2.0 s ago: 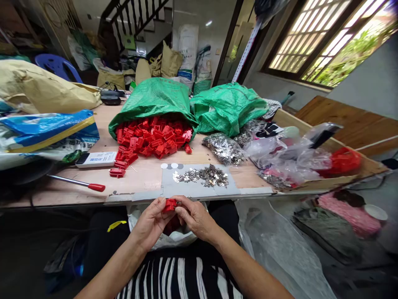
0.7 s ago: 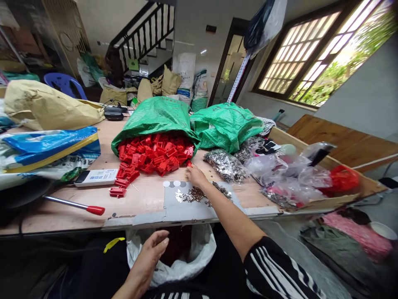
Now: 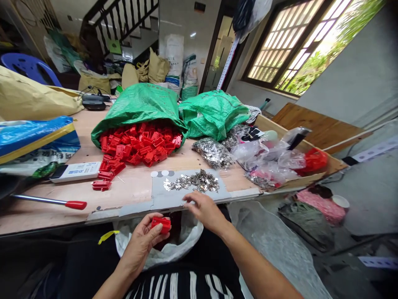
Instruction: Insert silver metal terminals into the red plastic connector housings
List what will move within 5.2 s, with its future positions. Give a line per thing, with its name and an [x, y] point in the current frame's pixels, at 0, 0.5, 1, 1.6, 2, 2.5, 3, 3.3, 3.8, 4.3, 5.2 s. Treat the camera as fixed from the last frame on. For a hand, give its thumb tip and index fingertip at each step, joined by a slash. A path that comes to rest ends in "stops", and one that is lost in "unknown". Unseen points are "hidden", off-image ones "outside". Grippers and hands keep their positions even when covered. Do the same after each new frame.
red plastic connector housing: [162, 224] [162, 221] [163, 211] [165, 217] [168, 217] [168, 218] [168, 219] [170, 220] [169, 218] [172, 221] [175, 230]
small yellow-handled metal pick: hidden hidden [190, 205] [188, 207] [187, 209] [185, 212] [185, 211] [186, 211] [186, 211] [185, 211] [188, 220]
silver metal terminal: hidden [193, 188] [178, 205] [172, 211] hidden hidden hidden hidden hidden hidden hidden
left hand: [164, 222]/[162, 217] [167, 224]/[162, 215] [169, 215]/[163, 205] [171, 220]/[169, 209] [171, 221]/[169, 209] [171, 221]/[170, 210] [169, 222]/[171, 212] [167, 222]/[173, 212] [171, 222]/[170, 210] [175, 224]/[174, 213] [176, 235]/[174, 222]
right hand: [186, 204]/[182, 202] [195, 190]/[194, 190] [182, 206]/[181, 208] [176, 214]/[169, 217] [177, 211]/[179, 213] [176, 215]/[177, 219] [175, 215]/[177, 219] [176, 215]/[177, 219] [176, 216]/[180, 218] [173, 218]/[181, 216] [180, 232]/[182, 221]

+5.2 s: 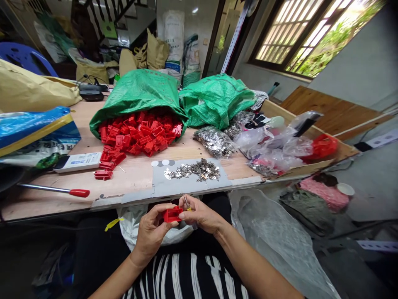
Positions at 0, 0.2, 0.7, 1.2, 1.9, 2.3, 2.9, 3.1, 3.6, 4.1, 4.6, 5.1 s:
red plastic connector housing: [173, 215] [173, 215] [169, 210] [164, 205] [165, 202] [166, 204] [166, 200] [165, 198] [162, 188] stops
small yellow-handled metal pick: [188, 207] [187, 206] [186, 203] [186, 198] [186, 192] [185, 195] [183, 193] [184, 192] [180, 192] [179, 192] [176, 192] [174, 192]
silver metal terminal: hidden hidden hidden [186, 176] [174, 196] hidden hidden hidden hidden hidden hidden hidden
left hand: [176, 220]/[174, 208] [175, 220]/[172, 209] [172, 215]/[171, 205] [166, 209]/[162, 199] [169, 206]/[164, 196] [170, 208]/[168, 198] [169, 204]/[165, 192] [169, 202]/[165, 190] [166, 192]/[168, 179] [167, 193]/[169, 180] [167, 193]/[169, 183] [167, 194]/[168, 184]
right hand: [179, 217]/[183, 208] [179, 218]/[182, 208] [176, 208]/[177, 201] [188, 177]/[188, 178] [174, 194]/[176, 196] [173, 197]/[177, 201] [175, 195]/[180, 199] [179, 193]/[178, 197] [178, 193]/[173, 192] [176, 194]/[170, 192] [176, 194]/[171, 194] [173, 193]/[169, 194]

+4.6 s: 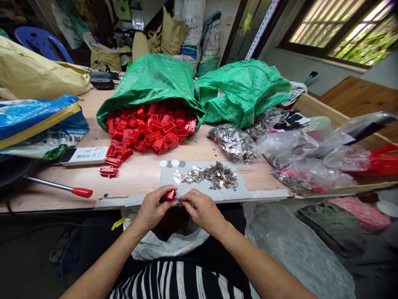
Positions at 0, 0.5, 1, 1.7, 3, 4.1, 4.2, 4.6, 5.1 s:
red plastic connector housing: [170, 195] [171, 195] [165, 204] [172, 216] hidden hidden hidden hidden hidden
red plastic connector housing: [108, 172] [108, 172] [108, 172] [108, 172] [114, 174] [140, 221] stops
small cluster of red connector housings: [117, 156] [117, 156] [117, 156] [117, 156] [117, 156] [117, 156] [117, 156] [116, 154] [132, 158]
small yellow-handled metal pick: [184, 200] [182, 200] hidden hidden hidden [121, 162] [122, 162] [125, 163] [129, 164]
left hand: [174, 201]/[177, 190] [175, 201]/[176, 190] [173, 208]/[169, 196] [166, 206]/[169, 208] [163, 224]/[165, 218] [150, 222]/[148, 219] stops
right hand: [185, 202]/[179, 202] [181, 202]/[176, 201] [187, 211]/[179, 198] [180, 212]/[173, 208] [121, 175]/[121, 171] [119, 168]/[119, 164] [117, 165]/[118, 163] [115, 160]/[110, 154] [135, 165]/[134, 159]

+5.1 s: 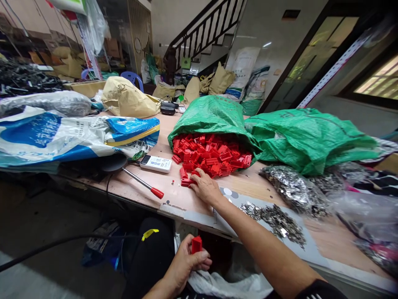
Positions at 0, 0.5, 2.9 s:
right hand: [192, 184]/[190, 179] [192, 184]/[190, 182] [171, 191]/[170, 187]

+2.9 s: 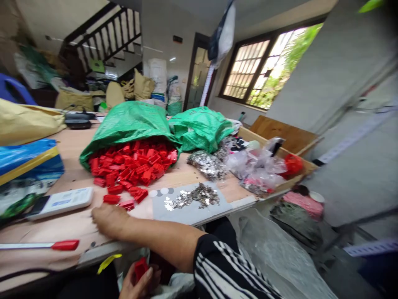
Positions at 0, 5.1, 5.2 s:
red plastic connector housing: [141, 269] [153, 262] [152, 259]
left hand: [154, 265]/[148, 261] [151, 256]/[148, 249] [152, 254]/[146, 249]

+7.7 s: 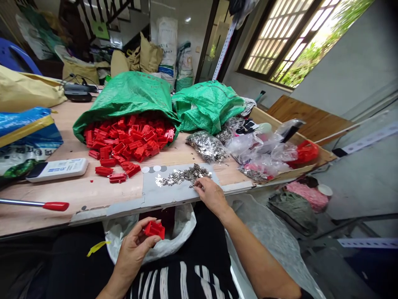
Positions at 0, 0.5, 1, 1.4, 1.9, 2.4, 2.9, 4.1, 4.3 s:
red plastic connector housing: [154, 230] [150, 216] [149, 216] [149, 216] [155, 224] [158, 226] [145, 213] [146, 207] [148, 207]
small yellow-handled metal pick: [200, 186] [188, 196] [168, 212] [172, 208] [170, 210] [174, 214] hidden [165, 199] [166, 201]
silver metal terminal: [192, 186] [175, 195] [155, 210] hidden hidden hidden hidden hidden hidden
silver metal terminal: hidden hidden hidden hidden hidden hidden [163, 180] [153, 207] [154, 208]
left hand: [159, 235]/[155, 220] [156, 221]/[151, 206] [155, 220]/[151, 204] [154, 221]/[150, 206] [161, 226]/[160, 211] [163, 231]/[162, 216] [148, 216]/[145, 205] [149, 210]/[146, 194] [152, 213]/[151, 196]
right hand: [197, 187]/[196, 186] [179, 196]/[180, 197] [160, 212]/[157, 215] [162, 209]/[157, 211] [157, 218]/[168, 212] [164, 225]/[168, 217] [164, 181]/[164, 182] [150, 209]/[155, 204] [152, 210]/[158, 205]

